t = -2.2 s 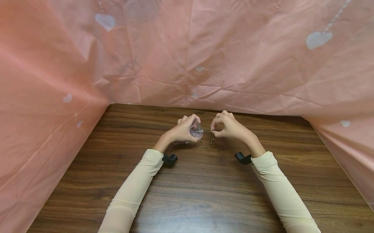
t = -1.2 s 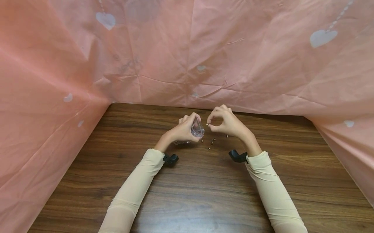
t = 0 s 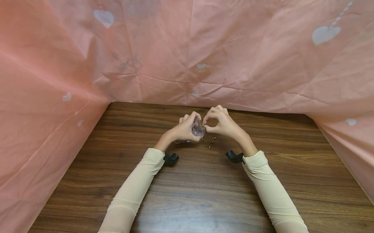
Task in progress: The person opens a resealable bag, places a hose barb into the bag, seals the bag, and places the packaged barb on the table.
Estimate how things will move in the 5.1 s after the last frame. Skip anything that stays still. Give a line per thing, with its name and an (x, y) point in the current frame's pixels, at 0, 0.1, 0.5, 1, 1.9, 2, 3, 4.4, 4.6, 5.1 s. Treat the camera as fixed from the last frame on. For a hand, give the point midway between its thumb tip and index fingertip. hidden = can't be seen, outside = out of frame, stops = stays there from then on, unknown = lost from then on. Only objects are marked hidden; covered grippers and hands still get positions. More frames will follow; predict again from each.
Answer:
right hand: (208, 126) (207, 127) (205, 128) (205, 129) (204, 130) (204, 130) (204, 130) (225, 134) (228, 136) (230, 137)

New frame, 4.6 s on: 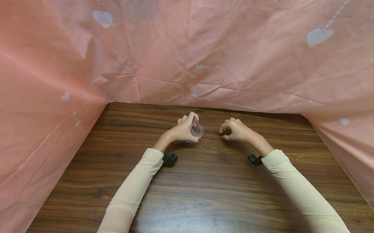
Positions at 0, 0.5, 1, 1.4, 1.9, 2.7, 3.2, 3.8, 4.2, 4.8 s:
small metal hose barb: hidden (225, 135) (225, 135) (227, 136) (228, 136) (228, 137) (224, 135) (219, 129) (214, 124) (209, 121)
right hand: (226, 135) (228, 136) (229, 136) (231, 137) (233, 138) (233, 138) (229, 137) (224, 130) (219, 125) (214, 123)

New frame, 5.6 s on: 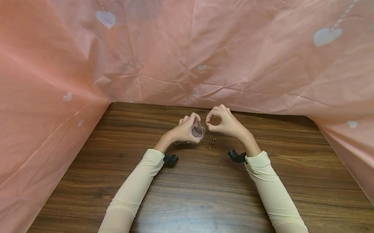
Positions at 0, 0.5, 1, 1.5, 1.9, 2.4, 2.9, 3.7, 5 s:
small metal hose barb: (207, 123) (204, 125) (202, 126) (200, 128) (200, 128) hidden hidden hidden hidden
right hand: (211, 124) (208, 126) (206, 128) (205, 129) (205, 130) (205, 130) (205, 130) (206, 129) (215, 133)

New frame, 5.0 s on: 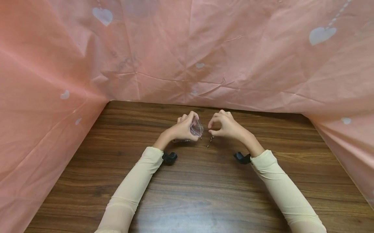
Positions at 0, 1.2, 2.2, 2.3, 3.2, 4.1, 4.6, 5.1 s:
small metal hose barb: (207, 146) (207, 146) (208, 146) (208, 146) (210, 146) (210, 138) (209, 131) (208, 127)
right hand: (213, 131) (212, 147) (212, 148) (213, 148) (215, 147) (215, 139) (213, 133) (212, 129)

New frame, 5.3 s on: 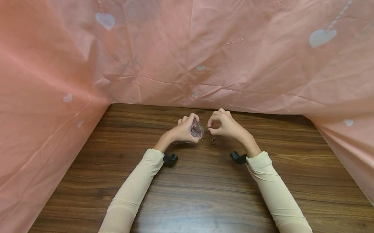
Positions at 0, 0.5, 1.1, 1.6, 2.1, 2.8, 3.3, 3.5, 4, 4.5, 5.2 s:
small metal hose barb: (208, 128) (207, 126) (204, 127) (202, 128) (201, 128) (200, 129) hidden hidden hidden hidden hidden
right hand: (213, 130) (212, 128) (209, 128) (206, 129) stops

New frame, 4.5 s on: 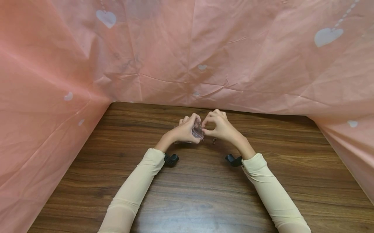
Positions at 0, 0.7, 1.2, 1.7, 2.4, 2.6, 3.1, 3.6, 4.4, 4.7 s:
right hand: (206, 130) (208, 130) (211, 131) (217, 135) (219, 142) (219, 144) (218, 145) stops

